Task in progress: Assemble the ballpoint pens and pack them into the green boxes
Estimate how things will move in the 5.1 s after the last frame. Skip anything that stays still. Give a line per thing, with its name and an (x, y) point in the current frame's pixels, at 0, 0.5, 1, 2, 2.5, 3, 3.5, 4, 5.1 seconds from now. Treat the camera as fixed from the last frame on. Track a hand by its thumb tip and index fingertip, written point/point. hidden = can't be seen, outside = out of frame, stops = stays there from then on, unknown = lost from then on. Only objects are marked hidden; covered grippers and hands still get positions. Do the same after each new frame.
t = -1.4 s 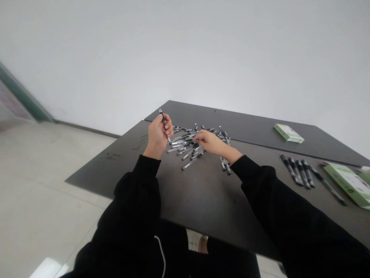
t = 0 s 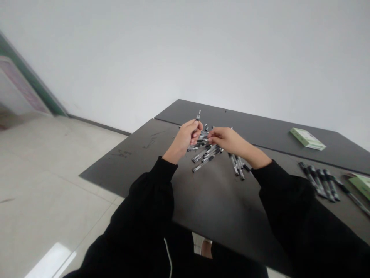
clear pen with black grip: (195, 127) (237, 161) (238, 165) (237, 165) (238, 169) (242, 167) (245, 163) (247, 160) (208, 124)
small silver pen tip: (209, 139) (257, 154) (246, 160) (244, 161) (244, 163) (252, 157) (252, 156) (254, 157) (213, 115)
left hand: (200, 122)/(202, 129) (238, 163)/(235, 171) (241, 166)/(237, 174) (240, 170)/(236, 165) (243, 170)/(234, 177) (242, 162)/(238, 172) (238, 154)/(233, 162) (238, 157)/(233, 166) (205, 132)/(209, 133)
right hand: (211, 140)/(207, 141) (259, 155)/(254, 155) (247, 161)/(243, 162) (245, 160)/(240, 162) (244, 157)/(240, 163) (254, 154)/(249, 161) (255, 153)/(252, 162) (256, 154)/(253, 161) (210, 119)/(212, 119)

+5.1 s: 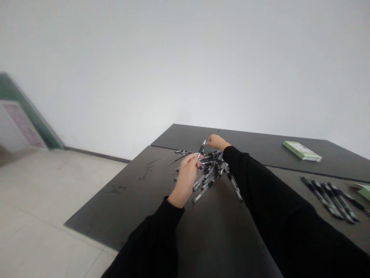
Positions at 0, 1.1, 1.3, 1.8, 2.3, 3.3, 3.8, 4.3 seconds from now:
clear pen with black grip: (199, 154) (239, 192) (240, 191) (249, 198) (275, 191) (337, 205) (357, 210) (357, 210)
clear pen with black grip: (235, 185) (235, 185) (235, 185) (235, 185) (235, 185) (235, 185) (235, 185) (245, 204)
clear pen cap with black clip: hidden (250, 174) (250, 179) (255, 188) (262, 173) hidden hidden hidden
small silver pen tip: (205, 142) (244, 177) hidden hidden hidden hidden hidden hidden
left hand: (199, 159)/(203, 159) (228, 185)/(233, 190) (229, 189)/(234, 191) (233, 190)/(237, 199) (243, 187)/(241, 199) (243, 205)/(247, 215) (241, 204)/(245, 213) (243, 189)/(243, 196)
right hand: (204, 142)/(206, 141) (249, 172)/(243, 175) (246, 177)/(241, 178) (252, 186)/(246, 186) (254, 182)/(245, 182) unknown

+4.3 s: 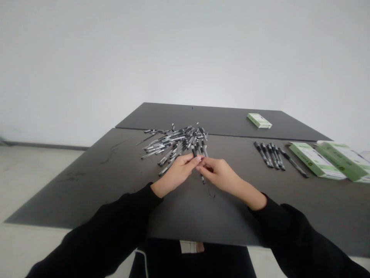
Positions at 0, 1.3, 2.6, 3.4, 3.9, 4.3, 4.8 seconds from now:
clear pen with black grip: (201, 168) (194, 162) (195, 166) (190, 157) (190, 158) (193, 159) (195, 164)
thin black ink refill: hidden (215, 125) (224, 137) hidden hidden hidden hidden
thin black ink refill: hidden (217, 116) (227, 122) (228, 137) (217, 151) hidden hidden
left hand: (200, 156)/(203, 162) (199, 156)/(197, 169) (202, 162)/(201, 173) (195, 153)/(196, 163) (194, 154)/(194, 165) (196, 157)/(195, 168) (199, 160)/(197, 171)
right hand: (200, 165)/(206, 173) (211, 124)/(212, 132) (222, 136)/(218, 141) (223, 145)/(223, 147) (216, 152)/(214, 149) (214, 154)/(211, 156) (217, 147)/(211, 147)

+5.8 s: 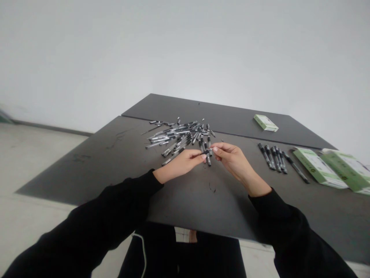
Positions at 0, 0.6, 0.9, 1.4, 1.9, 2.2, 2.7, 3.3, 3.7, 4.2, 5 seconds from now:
clear pen with black grip: (200, 155) (197, 156) (199, 149) (203, 149) (204, 145) (201, 144) (202, 141) (186, 132) (188, 137) (210, 147) (214, 149)
clear pen cap with black clip: hidden hidden hidden hidden hidden hidden hidden hidden (215, 130) (233, 139) (226, 148)
small silver pen tip: (212, 149) (218, 147) (222, 143) (220, 146) (216, 146) (216, 145) (218, 143) (220, 144) (221, 145) (222, 145) hidden
left hand: (206, 156)/(202, 164) (204, 150)/(207, 166) (204, 148)/(198, 156) (202, 150)/(206, 160) (204, 155)/(209, 152) (206, 153)/(211, 150) (204, 149)/(205, 154) (190, 139)/(194, 142) (193, 144)/(197, 148) (205, 154)/(207, 162) (205, 156)/(210, 159)
right hand: (212, 148)/(210, 148) (218, 144)/(216, 145) (222, 142)/(221, 143) (220, 142)/(217, 145) (215, 142)/(215, 151) (215, 142)/(216, 146) (220, 141)/(217, 142) (220, 127)/(218, 127) (217, 134)/(213, 132) (232, 139)/(232, 141) (223, 149)/(221, 150)

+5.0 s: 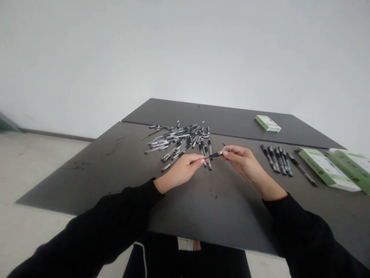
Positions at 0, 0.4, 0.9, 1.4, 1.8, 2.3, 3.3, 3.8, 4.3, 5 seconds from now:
clear pen with black grip: (208, 158) (212, 157) (228, 155) (296, 167) (294, 167) stops
clear pen with black grip: hidden hidden hidden hidden hidden hidden (196, 160) (198, 162) (186, 144) (183, 141)
thin black ink refill: (225, 146) (225, 146) (225, 146) (225, 146) (225, 146) (237, 158) (232, 142) (236, 142) hidden hidden
clear pen cap with black clip: (226, 151) (226, 151) (238, 140) hidden hidden hidden hidden hidden hidden hidden
left hand: (205, 160)/(210, 163) (205, 161)/(212, 163) (210, 165)/(213, 167) (207, 168)/(208, 179) (206, 169)/(207, 180) (200, 160)/(202, 168) (196, 161)/(196, 165) (199, 162)/(198, 167) (190, 143)/(189, 152) (185, 139)/(185, 145)
right hand: (223, 153)/(222, 154) (223, 154)/(221, 153) (238, 143)/(229, 149) (289, 158)/(290, 163) (270, 150)/(270, 152) (235, 159)/(236, 164) (227, 137)/(226, 142) (228, 139)/(227, 144) (226, 129)/(220, 129) (209, 126)/(211, 128)

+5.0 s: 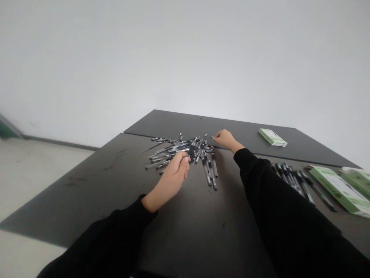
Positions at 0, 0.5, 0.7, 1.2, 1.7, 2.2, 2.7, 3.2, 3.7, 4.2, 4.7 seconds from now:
clear pen with black grip: (187, 158) (184, 160) (185, 160) (188, 163) (200, 171) (206, 183) (206, 184) (207, 186) stops
small silver pen tip: hidden hidden hidden hidden (222, 146) (229, 169) (226, 177) (222, 179) (223, 179) stops
left hand: (190, 157)/(189, 163) (199, 161)/(194, 167) (198, 160)/(194, 168) (198, 163)/(199, 171) (204, 173)/(202, 184) (211, 184)/(208, 198) (210, 189)/(208, 197) (211, 190)/(211, 197) (214, 190)/(210, 197) stops
right hand: (212, 140)/(215, 142) (199, 163)/(202, 159) (215, 144)/(212, 144) (213, 148)/(209, 148) (222, 144)/(220, 146) (229, 169)/(230, 169) (225, 178)/(227, 180) (219, 177)/(224, 184) (221, 180)/(220, 179) (219, 181)/(223, 180) (223, 182)/(221, 179)

